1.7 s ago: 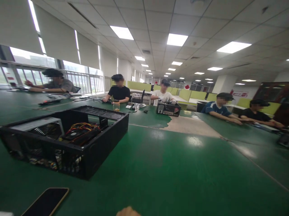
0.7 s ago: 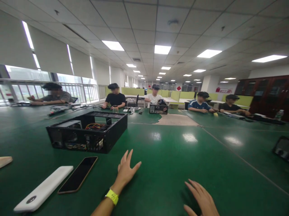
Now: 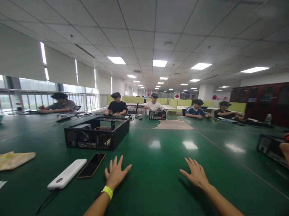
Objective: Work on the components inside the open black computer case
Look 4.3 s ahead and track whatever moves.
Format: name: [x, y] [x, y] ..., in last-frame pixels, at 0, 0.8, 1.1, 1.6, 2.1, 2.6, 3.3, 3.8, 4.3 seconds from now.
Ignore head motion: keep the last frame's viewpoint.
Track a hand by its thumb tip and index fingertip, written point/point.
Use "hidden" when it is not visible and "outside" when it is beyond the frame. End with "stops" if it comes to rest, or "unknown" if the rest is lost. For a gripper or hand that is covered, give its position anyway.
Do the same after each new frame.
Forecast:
left hand: [129, 165]/[121, 156] [135, 179]/[130, 161] [137, 171]/[133, 152] [132, 169]/[128, 151] [131, 162]/[119, 149] [137, 168]/[120, 154] [137, 170]/[125, 158] [144, 175]/[132, 160] [142, 176]/[133, 161]
right hand: [182, 170]/[186, 159] [171, 178]/[176, 160] unknown

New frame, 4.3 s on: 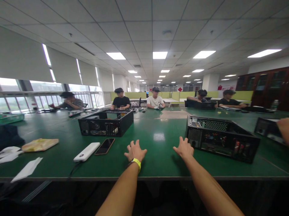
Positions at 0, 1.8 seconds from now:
open black computer case with perforated panel: [221, 137] [208, 134]
left hand: [145, 149]/[138, 139] [153, 125]/[153, 127]
right hand: [175, 147]/[180, 140] [185, 124]/[189, 123]

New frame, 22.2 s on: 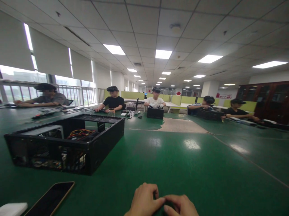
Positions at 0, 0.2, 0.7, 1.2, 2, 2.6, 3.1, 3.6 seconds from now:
right hand: [167, 208]/[162, 201] [166, 208]/[163, 202] [166, 208]/[163, 203] [165, 209]/[163, 203] [164, 210]/[162, 200] [165, 210]/[162, 202] [173, 195]/[170, 190] unknown

